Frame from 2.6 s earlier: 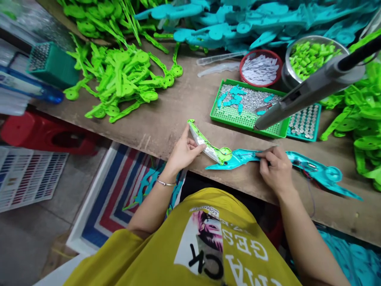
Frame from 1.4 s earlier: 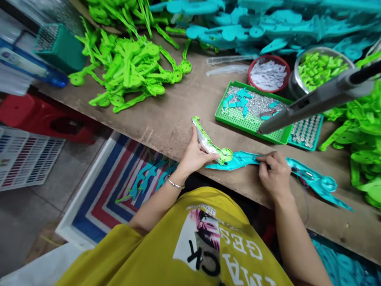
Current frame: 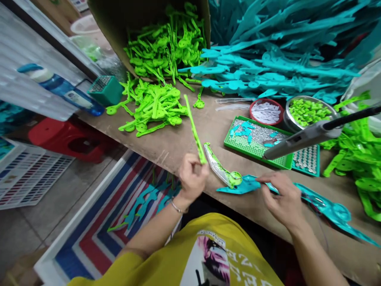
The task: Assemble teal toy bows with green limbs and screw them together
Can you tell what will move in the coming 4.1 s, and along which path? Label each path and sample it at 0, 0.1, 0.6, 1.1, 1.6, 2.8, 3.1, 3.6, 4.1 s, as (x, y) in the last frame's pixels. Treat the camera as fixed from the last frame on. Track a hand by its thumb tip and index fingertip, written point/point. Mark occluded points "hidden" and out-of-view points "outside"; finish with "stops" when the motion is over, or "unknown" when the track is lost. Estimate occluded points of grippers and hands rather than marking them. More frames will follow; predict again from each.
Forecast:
green limb cover half: (195, 131) (215, 152) (214, 152) (213, 155) (212, 154) (220, 165) (221, 162) (222, 159) (228, 159)
left hand: (204, 161)/(200, 163) (219, 184)/(215, 186) (199, 150)/(199, 140) (204, 141)/(205, 136) (208, 145)/(206, 138) (212, 143)/(208, 143) (235, 175)/(227, 170) (240, 173)/(230, 168) (243, 178)/(241, 174)
right hand: (262, 181)/(256, 181) (238, 178)/(232, 167) (222, 165)/(217, 157) (219, 168)/(216, 160) (218, 164)/(217, 163) (211, 159)/(211, 160) (212, 159)/(214, 160) (231, 163)/(233, 168) (232, 158)/(235, 171)

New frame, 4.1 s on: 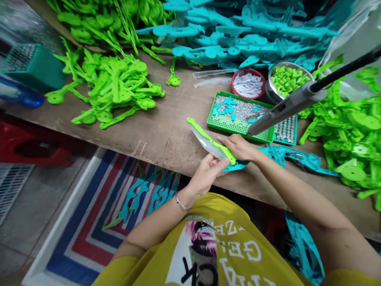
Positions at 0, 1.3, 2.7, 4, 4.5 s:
gray electric screwdriver: (288, 108) (288, 108) (266, 95) (262, 144) (263, 95)
left hand: (228, 158)/(226, 154) (221, 167)/(214, 158) (228, 171)/(223, 149) (226, 168)/(225, 150) (231, 171)/(225, 149)
right hand: (216, 139)/(220, 152) (216, 142)/(223, 150) (234, 98)/(239, 99) (222, 157)/(229, 151) (229, 99)/(228, 96)

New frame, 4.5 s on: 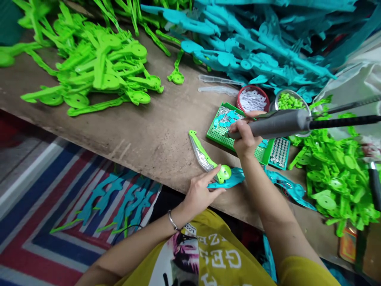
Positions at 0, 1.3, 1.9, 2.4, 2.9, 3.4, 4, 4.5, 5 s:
teal toy bow body: (267, 175) (267, 175) (267, 175) (267, 175) (267, 175) (267, 175) (267, 175) (267, 175) (276, 180)
clear plastic blade insert: (201, 159) (201, 159) (201, 159) (201, 159) (201, 159) (201, 159) (201, 159) (201, 159) (213, 160)
green limb cover half: (207, 156) (207, 156) (207, 156) (207, 156) (207, 156) (207, 156) (207, 156) (207, 156) (215, 153)
gray electric screwdriver: (277, 124) (277, 118) (253, 143) (280, 124) (260, 112) (267, 107) (208, 103) (256, 107) (295, 131)
left hand: (224, 190)/(221, 165) (223, 190)/(221, 165) (223, 189)/(223, 175) (223, 190)/(222, 166) (223, 190)/(222, 165) (225, 191)/(222, 166) (225, 190)/(221, 166) (222, 186)/(220, 166) (239, 184)/(238, 167)
right hand: (240, 119)/(237, 114) (236, 117)/(240, 120) (210, 148)/(215, 143) (231, 126)/(237, 121) (223, 113)/(228, 110) (212, 111)/(215, 112) (179, 116)/(189, 115) (213, 121)/(217, 113) (242, 152)/(261, 129)

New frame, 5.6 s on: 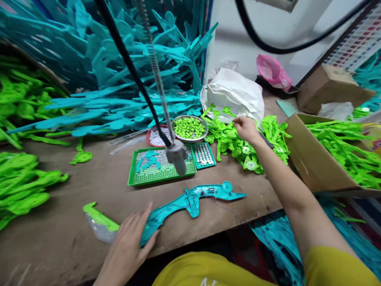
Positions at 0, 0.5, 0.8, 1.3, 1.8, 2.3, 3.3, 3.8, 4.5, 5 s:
teal toy bow body: (190, 199) (176, 205) (176, 205) (172, 211) (171, 212) (154, 213) stops
clear plastic blade insert: (101, 231) (89, 234) (89, 234) (98, 232) (97, 232) (92, 229) stops
green limb cover half: (104, 220) (92, 224) (92, 224) (105, 227) (105, 227) (104, 220) stops
green limb base half: hidden hidden (239, 157) (226, 186) (221, 189) (213, 187) stops
thin wire with LED: hidden hidden hidden (202, 224) (202, 224) (209, 227) (209, 209) (213, 207) (206, 186) (206, 183)
left hand: (156, 228)/(152, 204) (146, 234)/(143, 207) (134, 239)/(133, 210) (176, 234)/(170, 199) (175, 229)/(172, 200) (176, 229)/(171, 200) (217, 225)/(218, 221) (229, 217)/(225, 217) (219, 197)/(211, 189) (221, 197)/(209, 192)
right hand: (235, 125)/(231, 122) (227, 117)/(231, 116) (247, 151)/(250, 146) (230, 168)/(233, 165) (224, 185)/(226, 181) (219, 248)/(221, 246) (210, 202)/(204, 195) (219, 202)/(211, 190) (218, 197)/(218, 194) (215, 196)/(215, 186)

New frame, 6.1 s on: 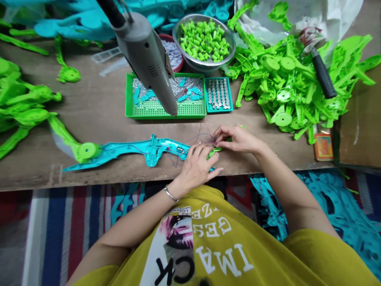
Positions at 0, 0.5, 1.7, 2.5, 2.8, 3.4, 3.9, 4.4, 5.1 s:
left hand: (220, 168)/(219, 156) (221, 169)/(222, 151) (221, 172)/(220, 153) (221, 159)/(221, 147) (220, 159)/(222, 147) (220, 159)/(223, 152) stops
right hand: (217, 147)/(214, 140) (217, 147)/(213, 140) (224, 150)/(223, 150) (229, 144)/(229, 146) (230, 144)/(230, 145) (234, 139)/(232, 139) (232, 140)/(234, 136) (235, 138)/(233, 135) (237, 138)/(233, 133)

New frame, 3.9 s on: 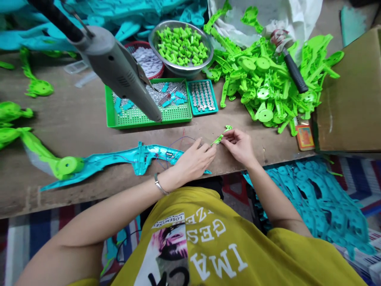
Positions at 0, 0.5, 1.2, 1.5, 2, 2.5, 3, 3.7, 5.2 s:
thin wire with LED: (190, 138) (191, 135) (191, 134) (191, 134) (191, 133) (190, 134) (180, 149) (165, 175) (191, 146)
left hand: (209, 161)/(213, 156) (211, 160)/(213, 157) (211, 160)/(213, 155) (210, 160)/(214, 155) (211, 160)/(213, 156) (210, 160)/(213, 156) (203, 144)/(206, 141) (203, 166)/(204, 164) (193, 163)/(195, 162)
right hand: (221, 140)/(222, 136) (223, 139)/(221, 135) (225, 138)/(221, 134) (226, 136)/(222, 131) (226, 139)/(222, 133) (226, 145)/(218, 139) (218, 145)/(216, 142) (208, 147)/(207, 146) (212, 149)/(199, 155)

